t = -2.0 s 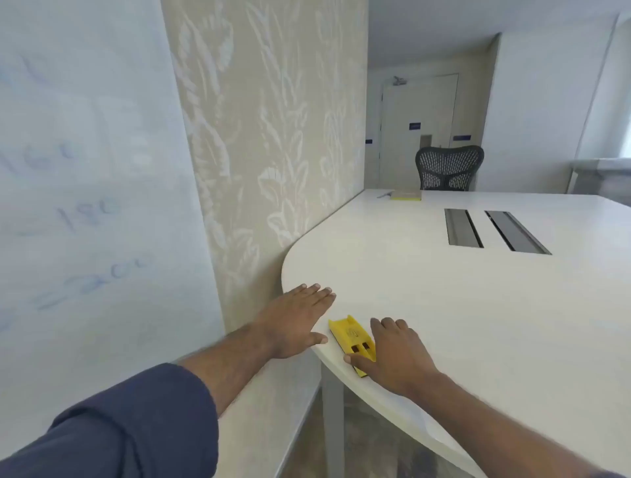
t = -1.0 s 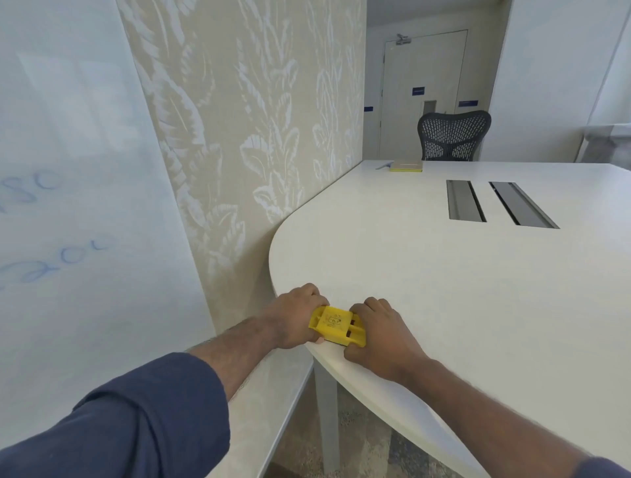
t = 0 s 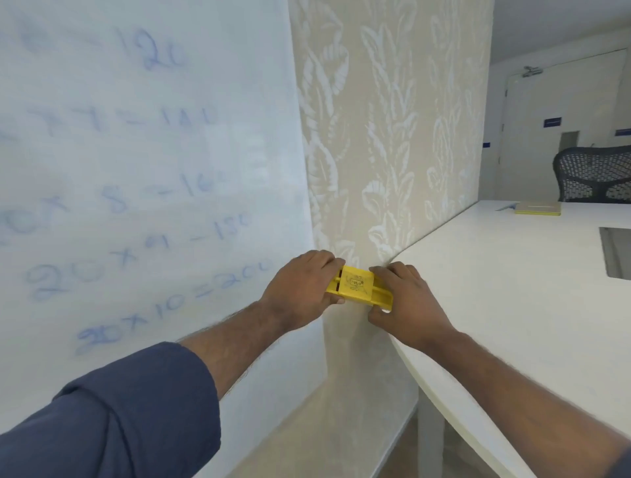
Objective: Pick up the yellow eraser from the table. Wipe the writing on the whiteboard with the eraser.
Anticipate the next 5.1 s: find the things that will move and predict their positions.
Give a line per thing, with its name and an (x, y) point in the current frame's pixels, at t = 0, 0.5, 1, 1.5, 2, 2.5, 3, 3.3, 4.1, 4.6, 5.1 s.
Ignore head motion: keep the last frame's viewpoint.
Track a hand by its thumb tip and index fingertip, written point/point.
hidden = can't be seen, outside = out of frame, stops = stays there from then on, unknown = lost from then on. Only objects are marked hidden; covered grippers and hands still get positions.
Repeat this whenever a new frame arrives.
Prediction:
yellow whiteboard eraser: (356, 285) (266, 240) (65, 192) outside outside hidden hidden hidden hidden hidden hidden
left hand: (344, 296)/(341, 261) (244, 252)/(239, 213) (34, 216)/(10, 160) outside unknown
right hand: (373, 310)/(370, 270) (283, 265)/(279, 223) (113, 226)/(97, 169) outside unknown

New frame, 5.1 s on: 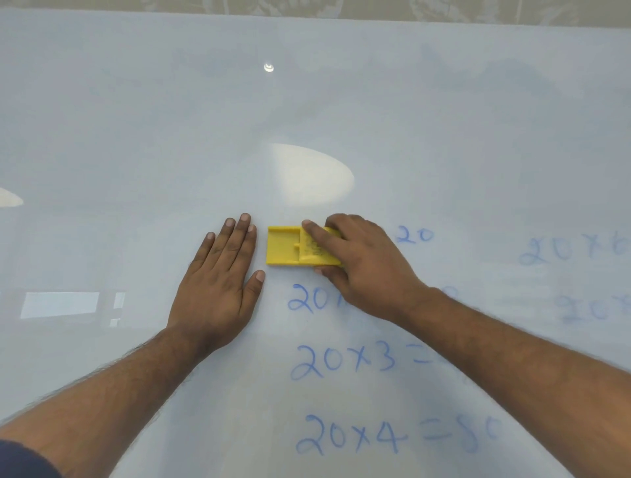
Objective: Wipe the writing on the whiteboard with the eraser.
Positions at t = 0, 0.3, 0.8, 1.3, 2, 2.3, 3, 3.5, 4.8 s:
yellow whiteboard eraser: (314, 246) (347, 222) (363, 242) (400, 250) (440, 248) (424, 238) (440, 265) (454, 273) (391, 274)
left hand: (256, 269)/(246, 226) (257, 272)/(246, 228) (255, 279)/(245, 235) (254, 283)/(244, 239) (253, 292)/(243, 246) (251, 295)/(245, 252) (254, 307)/(245, 261) (251, 312)/(243, 265) (247, 326)/(239, 278)
right hand: (324, 264)/(316, 222) (354, 240)/(349, 196) (373, 255)/(366, 212) (409, 266)/(402, 225) (444, 264)/(440, 223) (428, 260)/(427, 216) (445, 287)/(438, 244) (460, 291)/(453, 247) (395, 295)/(391, 249)

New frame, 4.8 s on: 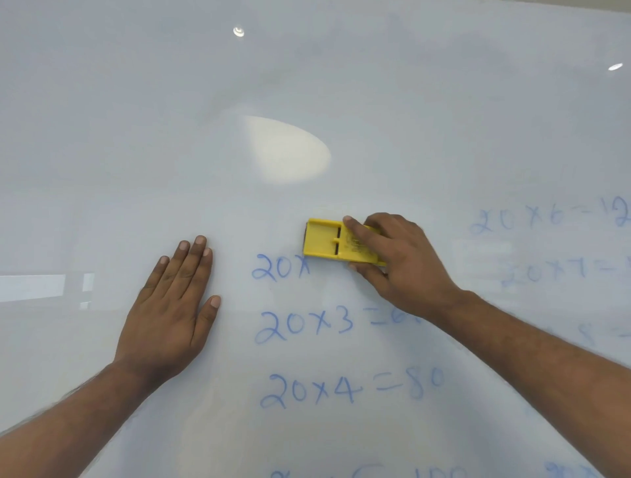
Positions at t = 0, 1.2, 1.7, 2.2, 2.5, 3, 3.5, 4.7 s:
yellow whiteboard eraser: (350, 242) (297, 237) (297, 251) (298, 312) (275, 314) (302, 297) (341, 303) (401, 313)
left hand: (211, 295)/(202, 249) (207, 308)/(198, 263) (202, 315)/(195, 269) (199, 322)/(192, 276) (199, 324)/(192, 277) (196, 328)/(189, 281) (207, 327)/(199, 280) (239, 325)/(229, 280)
right hand: (353, 262)/(350, 219) (302, 260)/(297, 216) (307, 268)/(303, 225) (310, 314)/(299, 274) (285, 327)/(278, 285) (308, 317)/(306, 275) (350, 316)/(347, 276) (412, 326)/(407, 286)

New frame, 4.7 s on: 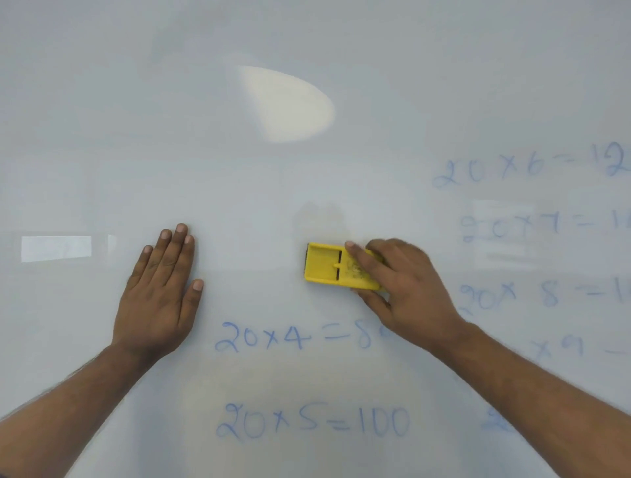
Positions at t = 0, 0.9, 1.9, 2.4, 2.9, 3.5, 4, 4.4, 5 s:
yellow whiteboard eraser: (348, 267) (364, 354) (327, 343) (307, 324) (307, 313) (275, 314) (271, 345) (231, 378) (226, 388)
left hand: (193, 277)/(183, 234) (188, 294)/(177, 251) (184, 323)/(173, 279) (181, 333)/(172, 289) (177, 344)/(166, 301) (173, 352)/(163, 310) (170, 360)/(160, 317) (168, 369)/(159, 325) (166, 377)/(157, 333)
right hand: (358, 280)/(355, 240) (378, 356)/(364, 322) (343, 357)/(331, 320) (317, 338)/(309, 297) (313, 327)/(308, 287) (283, 328)/(276, 287) (284, 353)/(268, 316) (248, 386)/(228, 351) (246, 396)/(226, 360)

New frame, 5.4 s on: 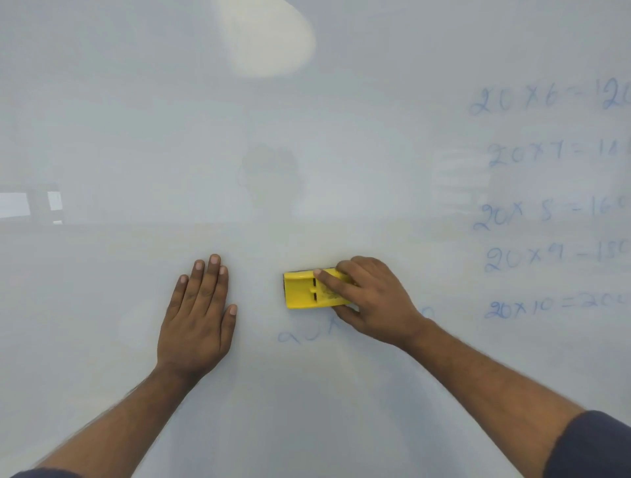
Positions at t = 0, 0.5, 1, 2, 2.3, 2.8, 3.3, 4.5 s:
yellow whiteboard eraser: (324, 288) (327, 335) (342, 344) (400, 309) (441, 335) (503, 267) (453, 311) (554, 111)
left hand: (228, 300)/(214, 263) (227, 304)/(215, 266) (228, 305)/(216, 267) (299, 279)/(287, 238) (312, 284)/(300, 243) (358, 256)/(346, 213) (396, 232)/(385, 190) (465, 94)/(456, 49)
right hand: (337, 295)/(323, 265) (342, 329)/(319, 309) (357, 343)/(335, 326) (415, 315)/(395, 291) (457, 333)/(433, 322) (513, 280)/(504, 245) (468, 317)/(448, 289) (550, 125)/(569, 73)

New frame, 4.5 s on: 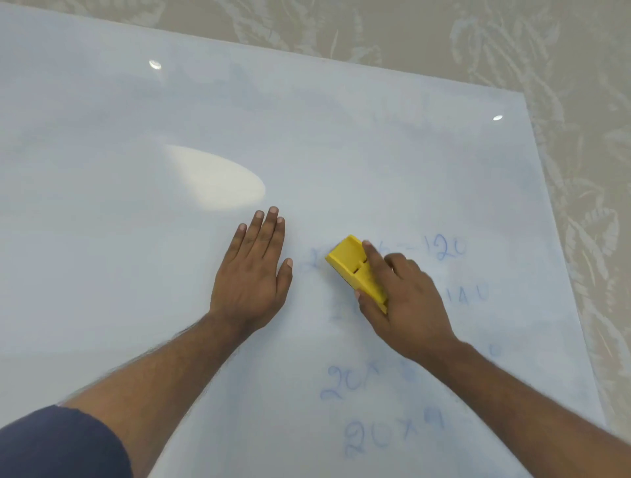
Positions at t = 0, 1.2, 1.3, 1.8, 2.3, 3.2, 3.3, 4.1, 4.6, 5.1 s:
yellow whiteboard eraser: (364, 274) (348, 263) (350, 242) (356, 263) (395, 255) (438, 222) (435, 225) (469, 275) (478, 276) (479, 285)
left hand: (283, 258)/(273, 219) (274, 271)/(268, 235) (274, 272)/(268, 236) (273, 272)/(268, 236) (301, 258)/(294, 222) (306, 265)/(296, 231) (305, 267)/(294, 233) (300, 283)/(287, 248) (300, 293)/(285, 257) (299, 302)/(285, 265)
right hand: (362, 287)/(369, 241) (347, 270)/(336, 238) (347, 254)/(340, 221) (353, 270)/(342, 238) (393, 267)/(384, 235) (434, 236)/(432, 205) (431, 240)/(429, 208) (466, 291)/(459, 258) (472, 295)/(468, 261) (475, 300)/(471, 266)

